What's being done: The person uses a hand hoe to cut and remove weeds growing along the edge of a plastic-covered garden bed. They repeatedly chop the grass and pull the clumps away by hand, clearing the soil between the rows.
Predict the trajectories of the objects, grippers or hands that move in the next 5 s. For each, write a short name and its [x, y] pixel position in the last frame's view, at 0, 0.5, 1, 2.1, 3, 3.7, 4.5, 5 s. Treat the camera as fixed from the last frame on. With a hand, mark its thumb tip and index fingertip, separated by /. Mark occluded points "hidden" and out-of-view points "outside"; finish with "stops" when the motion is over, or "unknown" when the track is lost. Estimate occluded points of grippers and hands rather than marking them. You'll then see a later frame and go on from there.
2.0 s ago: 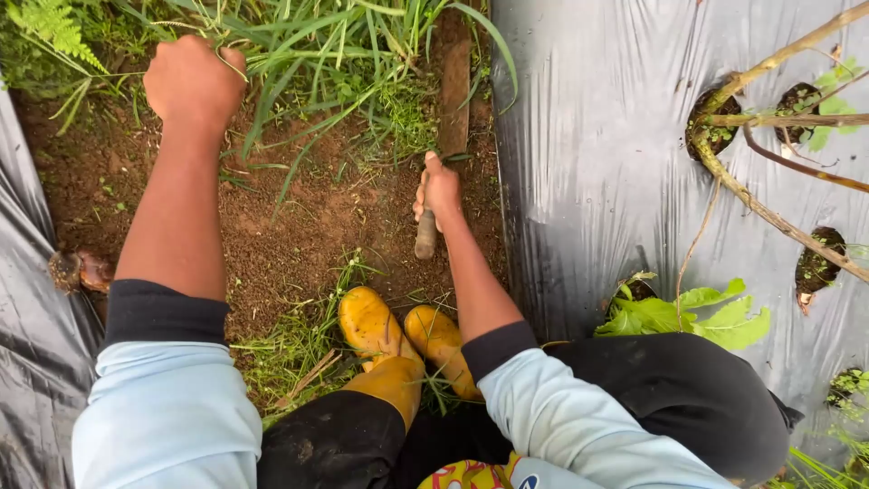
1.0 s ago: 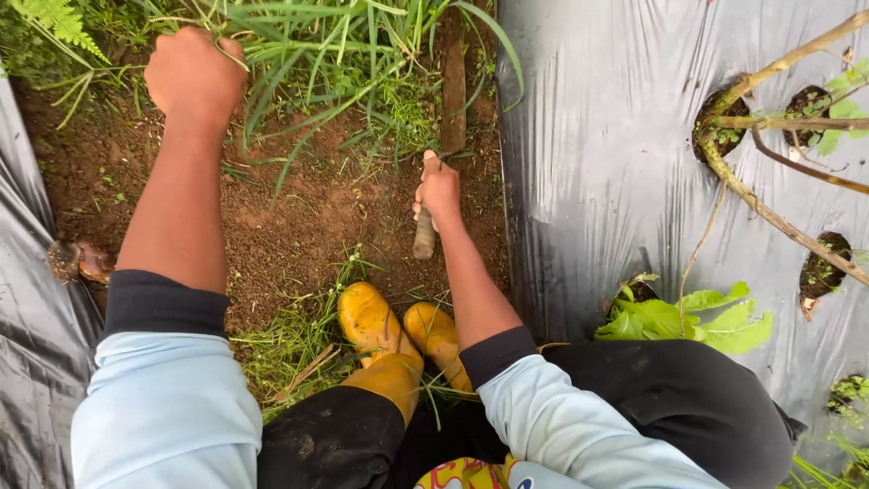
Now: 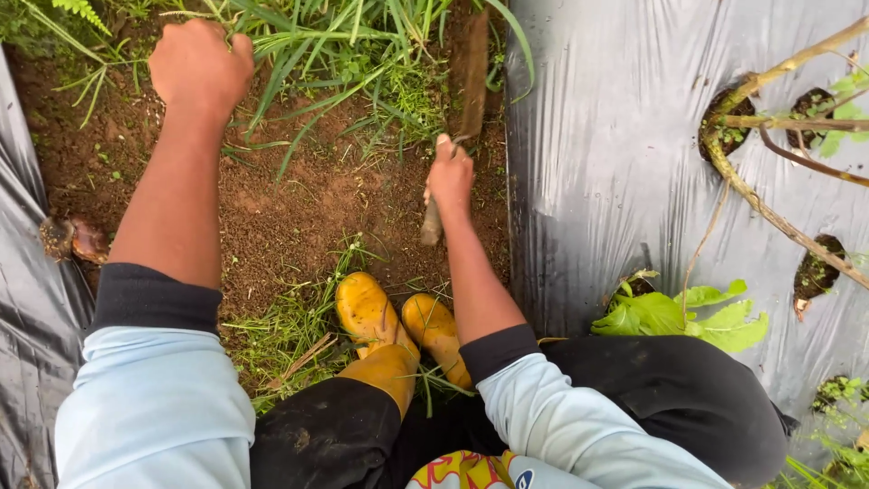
hand hoe with flat blade and wooden handle: [463, 130] [459, 116] [449, 127] [423, 138] [398, 142] [437, 130] [452, 127] [451, 129]
large clump of long grass: [342, 46] [345, 32] [332, 49] [340, 73] [392, 59] [380, 68] [219, 103] [218, 386]
left hand: [238, 36]/[221, 68] [229, 56]/[225, 88] [207, 59]/[199, 96] [178, 137]/[147, 188] [361, 149]/[380, 68] [362, 57]/[373, 51] [65, 58]/[64, 67] [155, 453]/[164, 468]
right hand: [446, 142]/[439, 157] [439, 119]/[429, 146] [431, 133]/[421, 160] [404, 137]/[403, 162] [377, 152]/[376, 165] [413, 145]/[407, 155] [432, 131]/[420, 155] [430, 131]/[420, 158]

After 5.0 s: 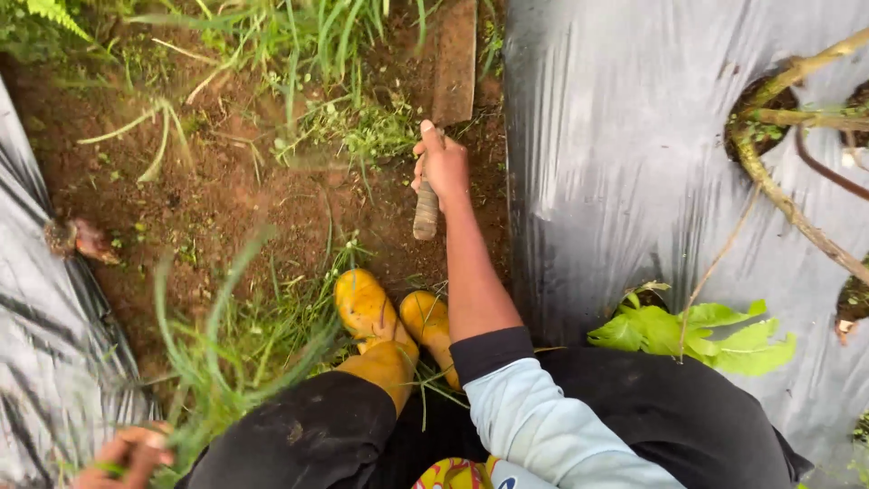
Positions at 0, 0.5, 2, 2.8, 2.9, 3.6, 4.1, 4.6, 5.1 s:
hand hoe with flat blade and wooden handle: [448, 120] [448, 127] [462, 74] [453, 92] [459, 78] [436, 96] [423, 100] [404, 103] [401, 114]
bunch of thin grass stalks: hidden [306, 41] [308, 8] [291, 39] [291, 38] [280, 49] [271, 50] [262, 52] [263, 53]
left hand: [161, 432]/[170, 447] [157, 474]/[157, 476] [276, 68]/[272, 49] [255, 67]/[256, 90] [258, 69]/[257, 82] [279, 51]/[254, 94] [277, 59]/[256, 88] stops
right hand: [425, 121]/[415, 150] [429, 141]/[429, 152] [433, 107]/[438, 106] [423, 127]/[439, 106] [431, 118]/[451, 96] [428, 111]/[418, 109] [409, 120]/[400, 119] [398, 130]/[390, 131] [396, 135]/[386, 147]

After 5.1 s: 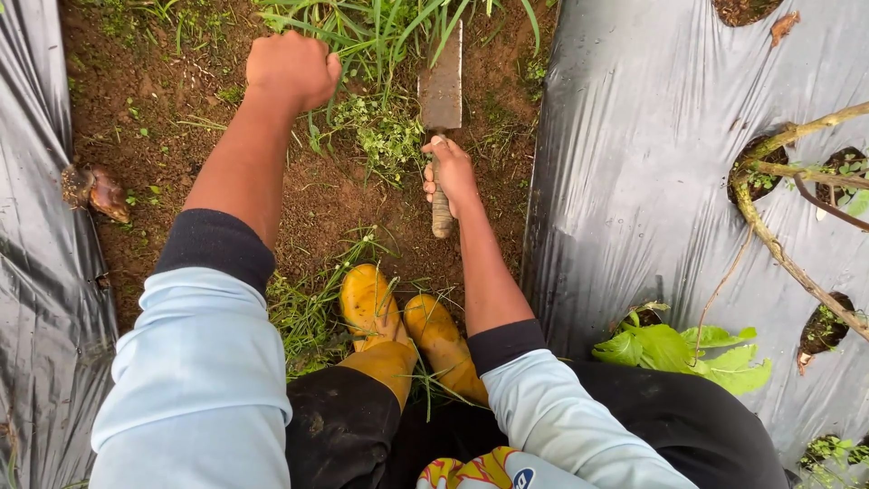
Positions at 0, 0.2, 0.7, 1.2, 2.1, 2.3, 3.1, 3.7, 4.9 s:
hand hoe with flat blade and wooden handle: [441, 124] [438, 128] [429, 106] [421, 110] [452, 120] [456, 116] [447, 120] [434, 109] [452, 114]
bunch of thin grass stalks: [364, 37] [363, 38] [342, 37] [336, 17] outside outside [350, 0] [342, 22] [332, 178]
left hand: [336, 51]/[305, 79] [345, 53]/[307, 78] [349, 58]/[324, 82] [347, 58]/[325, 84] [334, 50]/[342, 25] [380, 60]/[408, 24] [356, 49]/[348, 33] [344, 50]/[347, 29] [342, 157]/[335, 163]
right hand: [434, 142]/[421, 152] [434, 148]/[420, 160] [425, 119]/[416, 139] [416, 121]/[404, 147] [446, 134]/[430, 152] [448, 128]/[435, 148] [441, 144]/[432, 158] [430, 136]/[422, 154] [446, 127]/[445, 148]

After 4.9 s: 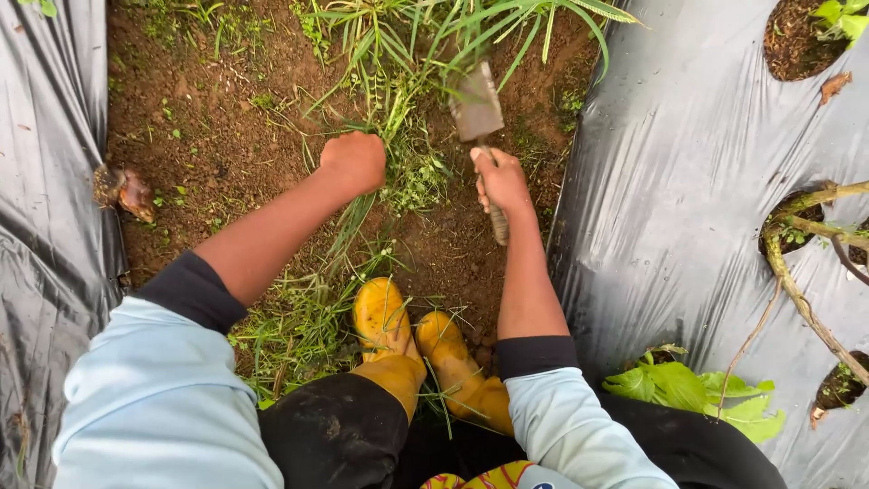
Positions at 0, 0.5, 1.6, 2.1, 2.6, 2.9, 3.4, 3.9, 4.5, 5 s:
hand hoe with flat blade and wooden handle: [482, 137] [495, 140] [509, 103] [496, 98] [512, 80] [516, 75] [488, 78] [480, 79] [470, 89] [469, 101]
left hand: [366, 168]/[359, 174] [376, 189]/[354, 186] [392, 133]/[383, 121] [385, 123]/[389, 109] [377, 128]/[383, 115] [404, 124]/[409, 111] [384, 114]/[391, 101] [385, 117]/[389, 109] [383, 108]/[393, 86] [354, 119]/[360, 88]
right hand: [475, 150]/[472, 170] [493, 153]/[473, 170] [502, 112]/[482, 130] [494, 102]/[476, 129] [510, 89]/[494, 106] [509, 83]/[486, 106] [488, 89]/[466, 110] [475, 88]/[457, 112] [469, 100]/[457, 131] [467, 110]/[454, 134]

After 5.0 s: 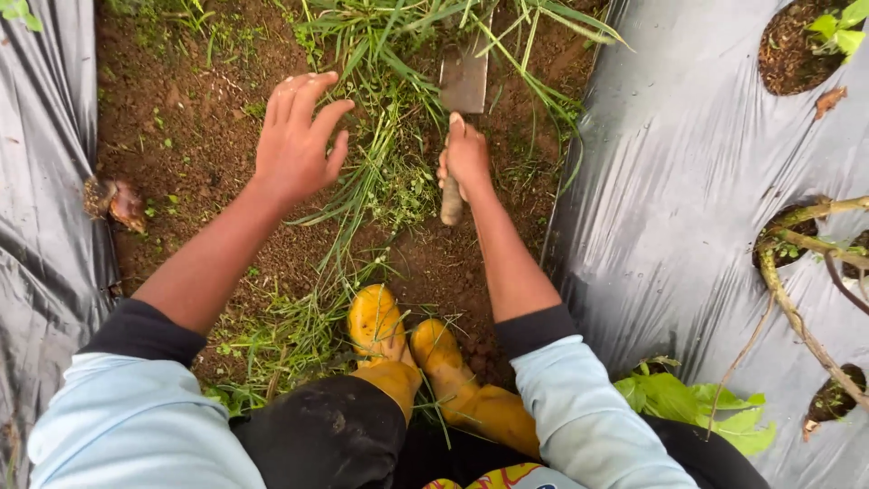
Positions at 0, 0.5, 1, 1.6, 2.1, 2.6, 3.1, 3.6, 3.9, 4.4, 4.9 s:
hand hoe with flat blade and wooden handle: [462, 110] [463, 97] [463, 90] [443, 89] [457, 111] [443, 123] [455, 118] [434, 118] [426, 126] [416, 158] [392, 104]
left hand: [346, 130]/[351, 99] [338, 135]/[339, 103] [347, 131]/[348, 102] [352, 114]/[352, 89] [334, 106]/[331, 79] [329, 109]/[326, 89] [330, 115]/[328, 93] [327, 116]/[326, 94] [324, 111]/[322, 90] [303, 109]/[295, 82] [303, 97]/[298, 72]
right hand: [460, 119]/[447, 143] [459, 104]/[451, 134] [455, 92]/[447, 118] [442, 93]/[429, 133] [453, 124]/[444, 149] [449, 139]/[441, 164] [449, 135]/[438, 156] [432, 137]/[428, 159] [427, 142]/[424, 168] [415, 172]/[406, 194] [390, 103]/[380, 134]

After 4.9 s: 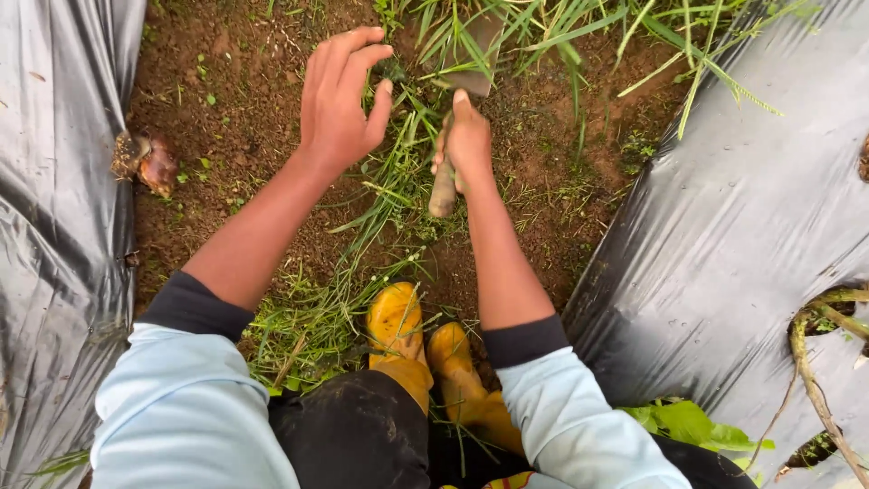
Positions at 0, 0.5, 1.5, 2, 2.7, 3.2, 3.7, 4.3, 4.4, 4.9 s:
hand hoe with flat blade and wooden handle: [464, 95] [460, 84] [419, 93] [478, 168] [529, 143] [521, 115] [494, 148] [468, 206] [469, 214] [482, 72]
bunch of leafy grass and weeds: [455, 27] [455, 27] [455, 27] [455, 27] [436, 79] [404, 185] [393, 228] [387, 241] [389, 257] [377, 253]
left hand: [383, 75]/[387, 47] [378, 53]/[383, 28] [371, 56]/[375, 31] [467, 16]/outside [401, 63]/[414, 55] [338, 198]/[354, 182] [327, 285]/[336, 260] [235, 293]/[240, 273] [238, 294]/[242, 276] [259, 293]/[264, 273]
right hand: [462, 93]/[444, 125] [454, 84]/[434, 116] [415, 96]/[406, 131] [466, 185]/[453, 206] [516, 160]/[500, 175] [505, 140]/[510, 150] [509, 183]/[516, 177] [485, 227]/[491, 219] [490, 234]/[495, 226] [482, 94]/[498, 79]

